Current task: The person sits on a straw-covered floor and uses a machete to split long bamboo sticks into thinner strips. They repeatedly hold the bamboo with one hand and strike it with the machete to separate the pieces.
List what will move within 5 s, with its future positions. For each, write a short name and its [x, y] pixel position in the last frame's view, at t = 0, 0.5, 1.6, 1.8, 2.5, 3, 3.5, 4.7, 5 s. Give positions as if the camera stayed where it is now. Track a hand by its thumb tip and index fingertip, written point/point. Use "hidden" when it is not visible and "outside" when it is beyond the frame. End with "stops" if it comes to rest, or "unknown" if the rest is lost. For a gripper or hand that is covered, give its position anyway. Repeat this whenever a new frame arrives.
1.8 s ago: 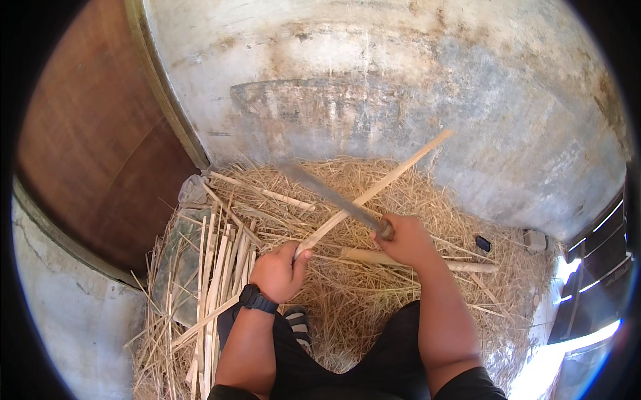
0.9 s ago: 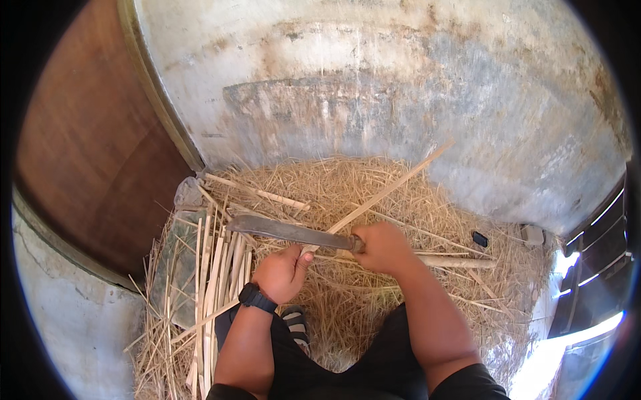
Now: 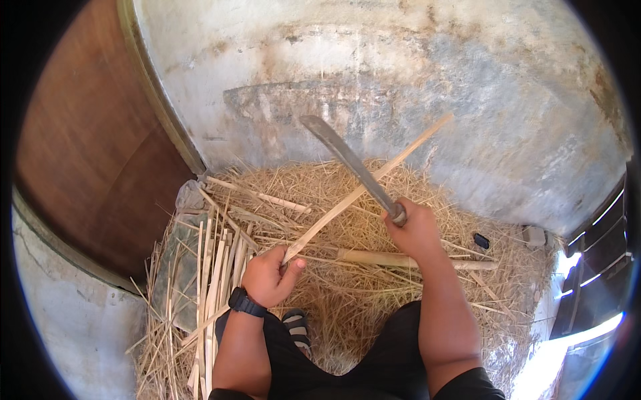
machete: [357, 168] [297, 239] [290, 217] [358, 181] [522, 188] [483, 173] [363, 225] [374, 215] [379, 204]
thin bamboo strip: [325, 220] [303, 214] [273, 232] [268, 244] [295, 233] [313, 225] [313, 225] [333, 197] [330, 218]
left hand: [302, 261]/[288, 262] [271, 260]/[258, 261] [228, 299]/[218, 298] [224, 303]/[215, 304] [345, 171]/[340, 147] [215, 331]/[205, 323] [233, 341]/[223, 339] [216, 347]/[211, 345] [203, 333]/[196, 331]
right hand: [382, 226]/[386, 222] [363, 242]/[365, 236] [352, 246]/[352, 239] [380, 223]/[384, 217] [484, 196]/[487, 203] [454, 194]/[458, 201] [376, 247]/[383, 241] [402, 225]/[402, 216] [407, 221]/[410, 212]

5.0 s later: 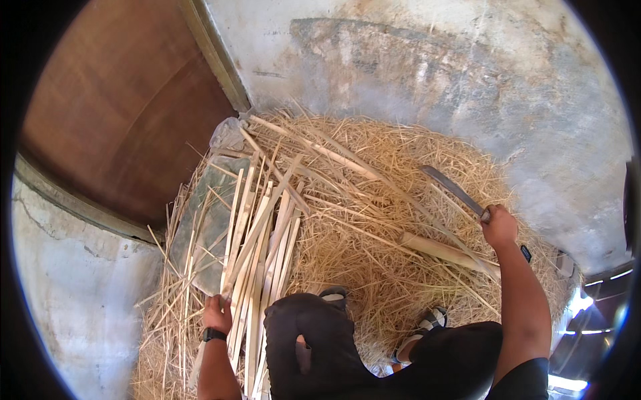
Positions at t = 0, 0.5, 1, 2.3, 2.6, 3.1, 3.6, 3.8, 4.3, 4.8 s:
machete: [460, 194] [498, 151] [449, 192] [560, 205] [564, 218] [546, 212] [514, 187] [493, 176] [357, 228] [329, 212]
wide bamboo slat with a node: [252, 238] [327, 148] [441, 201] [479, 235] [461, 213] [477, 234] [312, 247] [321, 272] [298, 271] [285, 259]
left hand: [229, 300]/[221, 296] [280, 202]/[271, 208] [399, 232]/[379, 230] [415, 255]/[412, 218] [387, 296]/[371, 294] [140, 294]/[204, 163] unknown
right hand: [483, 222]/[488, 213] [488, 217]/[497, 218] [480, 243]/[492, 240] [523, 220]/[512, 212] [546, 211]/[535, 209] [533, 206]/[513, 200] [494, 213]/[494, 221] [478, 219]/[481, 222] [397, 292]/[407, 274] [351, 272]/[358, 257]

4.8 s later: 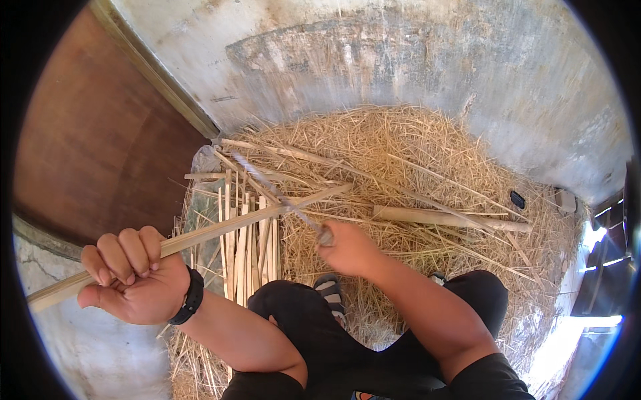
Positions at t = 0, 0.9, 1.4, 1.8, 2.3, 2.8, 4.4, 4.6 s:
machete: [285, 202] [270, 207] [257, 208] [290, 204] [273, 206] [269, 208] [305, 200] [301, 205]
wide bamboo slat with a node: [212, 231] [217, 223] [225, 219] [224, 219] [221, 222] [223, 219] stops
left hand: [81, 302]/[109, 282] [74, 285]/[105, 255] [72, 284]/[104, 245] [75, 276]/[105, 241] [76, 276]/[107, 244] [75, 279]/[109, 247] [75, 283]/[110, 249] [77, 286]/[113, 252]
right hand: [318, 251]/[324, 237] [306, 256]/[308, 239] [302, 258]/[304, 238] [319, 251]/[323, 234] [310, 256]/[312, 239] [308, 253]/[308, 238] [335, 245]/[339, 232] [333, 245]/[337, 231]

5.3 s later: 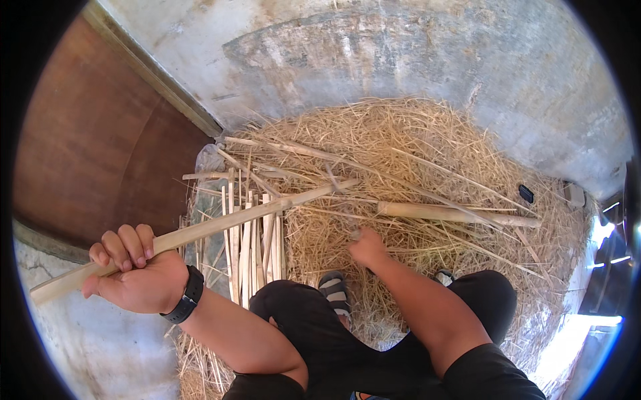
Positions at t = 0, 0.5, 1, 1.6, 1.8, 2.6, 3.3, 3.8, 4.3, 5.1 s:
machete: [342, 202] [316, 197] [303, 198] [297, 198] [353, 207] [251, 209] [331, 201] [335, 200] [342, 200] [325, 175]
wide bamboo slat with a node: [216, 225] [214, 225] [213, 225] [219, 226] [222, 224] [212, 227] [219, 220] [220, 216] [215, 221] [190, 292]
left hand: [78, 290]/[108, 258] [77, 293]/[108, 259] [80, 287]/[109, 259] [78, 303]/[111, 270] [76, 303]/[108, 267] [80, 292]/[109, 265] [80, 287]/[110, 258] stops
right hand: [347, 243]/[354, 234] [325, 242]/[331, 230] [323, 244]/[330, 230] [324, 243]/[329, 230] [347, 243]/[353, 234] [296, 256]/[300, 239] [336, 244]/[343, 233] [340, 246]/[347, 234] [342, 243]/[350, 232] [375, 214]/[379, 196]

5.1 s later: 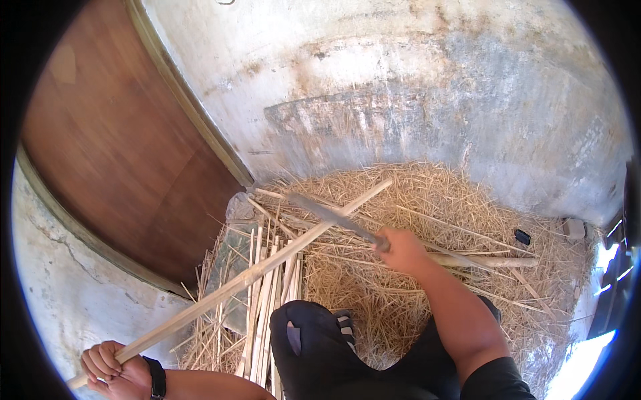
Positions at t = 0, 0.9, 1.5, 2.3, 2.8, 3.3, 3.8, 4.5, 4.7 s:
machete: [340, 221] [334, 223] [301, 241] [332, 227] [344, 223] [302, 238] [349, 223] [346, 223] [305, 236]
wide bamboo slat with a node: [232, 287] [236, 264] [271, 240] [280, 240] [279, 244] [280, 242] [287, 243] [288, 244] [282, 245]
left hand: [86, 376]/[100, 378] [87, 347]/[107, 344] [141, 273]/[180, 253] [150, 276]/[199, 257] [149, 281]/[198, 264] [152, 276]/[199, 255] [158, 279]/[205, 256] [160, 282]/[208, 259] [155, 285]/[201, 262]
right hand: [376, 251]/[380, 239] [372, 255]/[375, 247] [352, 277]/[359, 262] [353, 268]/[360, 256] [357, 267]/[364, 260] [344, 272]/[349, 261] [354, 265]/[358, 255] [353, 264]/[359, 256] [340, 273]/[346, 260]

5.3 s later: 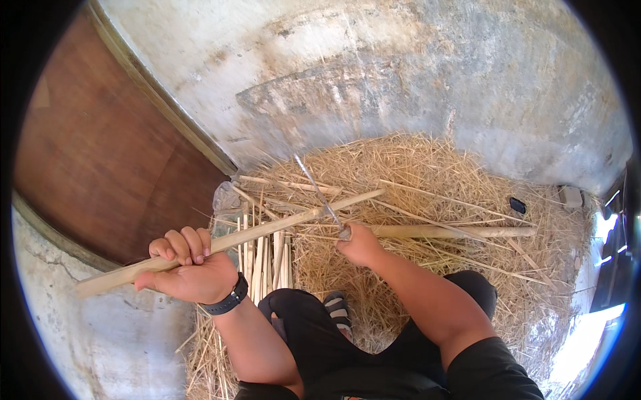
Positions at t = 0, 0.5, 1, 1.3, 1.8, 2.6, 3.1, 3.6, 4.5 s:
machete: [324, 199] [288, 217] [285, 218] [272, 228] [315, 205] [298, 215] [292, 223] [304, 212] [284, 220]
wide bamboo slat with a node: [250, 234] [245, 237] [243, 241] [244, 241] [256, 245] [266, 259] [265, 254] [254, 239] [260, 234]
left hand: [130, 288]/[169, 258] [129, 294]/[165, 264] [130, 299]/[173, 269] [128, 301]/[167, 270] [136, 314]/[175, 283] [151, 341]/[193, 316] [149, 328]/[185, 306] [140, 293]/[176, 273] [122, 299]/[157, 273]
right hand: [330, 244]/[338, 236] [315, 256]/[328, 246] [322, 250]/[333, 241] [323, 249]/[331, 240] [327, 246]/[336, 238] [339, 259]/[343, 241] [338, 262]/[344, 250] [324, 260]/[332, 252] [329, 254]/[336, 243]

